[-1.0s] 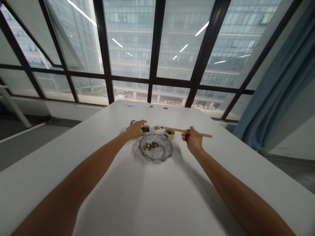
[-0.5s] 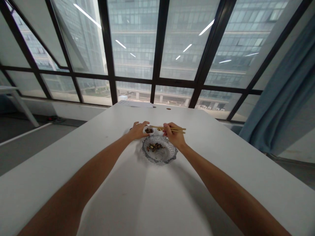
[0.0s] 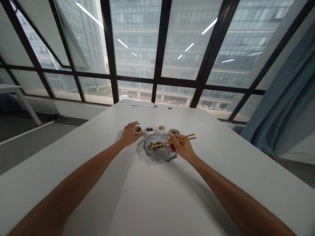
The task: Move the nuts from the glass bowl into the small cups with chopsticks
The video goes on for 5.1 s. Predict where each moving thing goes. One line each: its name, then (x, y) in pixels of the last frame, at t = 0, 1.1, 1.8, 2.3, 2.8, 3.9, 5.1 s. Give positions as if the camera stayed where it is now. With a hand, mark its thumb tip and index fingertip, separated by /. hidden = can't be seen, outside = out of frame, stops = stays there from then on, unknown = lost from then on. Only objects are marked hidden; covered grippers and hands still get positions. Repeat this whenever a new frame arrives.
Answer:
pair of wooden chopsticks: (172, 142) (185, 142) (185, 142) (184, 143) (183, 145) (173, 129) (182, 139)
left hand: (142, 133)/(140, 124) (141, 135)/(135, 125) (140, 135)/(135, 126) (140, 135)/(135, 126) (140, 135)/(135, 126) (149, 133)/(149, 122) (140, 134)/(138, 126)
right hand: (169, 133)/(168, 143) (187, 133)/(186, 141) (188, 134)/(186, 141) (186, 134)/(186, 142) (184, 136)/(186, 143) (172, 123)/(169, 129) (184, 130)/(183, 138)

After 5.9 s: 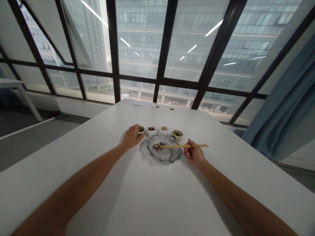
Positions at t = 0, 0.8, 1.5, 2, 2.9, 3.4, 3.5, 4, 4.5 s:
pair of wooden chopsticks: (183, 146) (174, 128) (179, 145) (184, 143) (193, 132) (189, 138) (186, 140) (186, 139) (183, 140)
left hand: (142, 135)/(141, 126) (151, 131)/(151, 123) (145, 136)/(145, 130) stops
right hand: (187, 138)/(188, 146) (175, 121)/(172, 127) (177, 139)/(176, 148) (183, 135)/(180, 142) (193, 125)/(189, 131) (184, 130)/(184, 139) (181, 134)/(182, 143) (181, 133)/(182, 142) (178, 135)/(180, 144)

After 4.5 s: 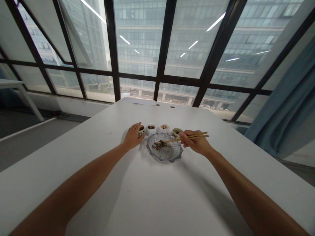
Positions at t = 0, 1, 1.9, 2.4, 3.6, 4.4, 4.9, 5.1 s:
pair of wooden chopsticks: (184, 138) (184, 136) (188, 133) (205, 127) (191, 133) (186, 135) (186, 133) (186, 132)
left hand: (143, 134)/(144, 128) (143, 132)/(139, 124) (143, 134)/(140, 124) (162, 128)/(158, 119) (156, 127)/(156, 123) (143, 131)/(142, 126) (142, 131)/(139, 123) (142, 131)/(138, 124)
right hand: (178, 134)/(181, 142) (180, 130)/(181, 138) (188, 124)/(185, 132) (201, 119)/(198, 127) (186, 126)/(185, 135) (182, 128)/(181, 136) (189, 123)/(185, 131) (190, 122)/(186, 131)

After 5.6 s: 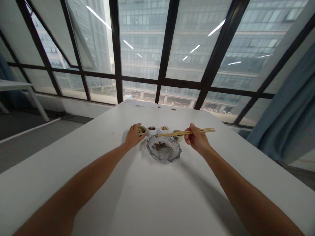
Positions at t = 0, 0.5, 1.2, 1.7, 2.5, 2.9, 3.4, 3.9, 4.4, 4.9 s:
pair of wooden chopsticks: (186, 133) (209, 129) (200, 131) (188, 137) (192, 133) (192, 134) (187, 138) (183, 137) (182, 138) (190, 130)
left hand: (144, 134)/(141, 124) (168, 132)/(166, 122) (178, 138)/(178, 128) (152, 130)/(154, 126) (141, 132)/(137, 124) (141, 134)/(137, 125) (142, 134)/(137, 125) stops
right hand: (191, 123)/(186, 132) (208, 120)/(203, 128) (195, 126)/(196, 135) (181, 134)/(185, 141) (190, 125)/(189, 133) (190, 125)/(189, 134) (181, 133)/(183, 140) (180, 130)/(180, 139) (178, 129)/(179, 138) (190, 120)/(185, 128)

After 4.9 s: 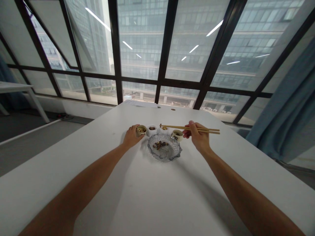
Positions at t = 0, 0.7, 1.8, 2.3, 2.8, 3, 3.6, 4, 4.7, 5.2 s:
pair of wooden chopsticks: (190, 129) (182, 137) (186, 135) (178, 135) (171, 128) (180, 138) (187, 137) (189, 146) (195, 145) (194, 148)
left hand: (143, 135)/(140, 125) (143, 134)/(140, 126) (143, 134)/(140, 126) (143, 135)/(140, 126) (143, 135)/(140, 126) (143, 134)/(140, 126) (142, 134)/(139, 126) (141, 134)/(138, 126) (138, 133)/(137, 126) (151, 130)/(149, 124)
right hand: (190, 120)/(185, 127) (177, 131)/(178, 140) (187, 127)/(184, 135) (175, 130)/(173, 136) (167, 122)/(166, 129) (175, 130)/(174, 138) (186, 130)/(183, 137) (193, 139)/(187, 145) (199, 137)/(193, 144) (194, 141)/(188, 146)

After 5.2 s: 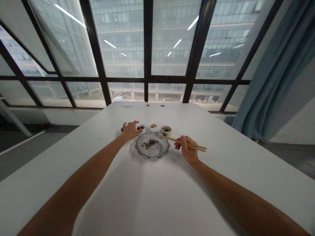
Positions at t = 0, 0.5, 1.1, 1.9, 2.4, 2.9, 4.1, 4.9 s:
pair of wooden chopsticks: (182, 142) (167, 129) (172, 135) (164, 144) (176, 137) (172, 140) (181, 131) (192, 126)
left hand: (141, 130)/(139, 123) (143, 133)/(142, 122) (142, 130)/(141, 123) (140, 136)/(135, 142) (142, 136)/(135, 142) (141, 137)/(135, 143) (139, 132)/(134, 138) (168, 135)/(167, 121)
right hand: (181, 135)/(177, 141) (164, 124)/(161, 129) (167, 129)/(168, 138) (159, 140)/(165, 150) (168, 132)/(173, 142) (165, 136)/(171, 145) (174, 126)/(176, 134) (185, 121)/(187, 130)

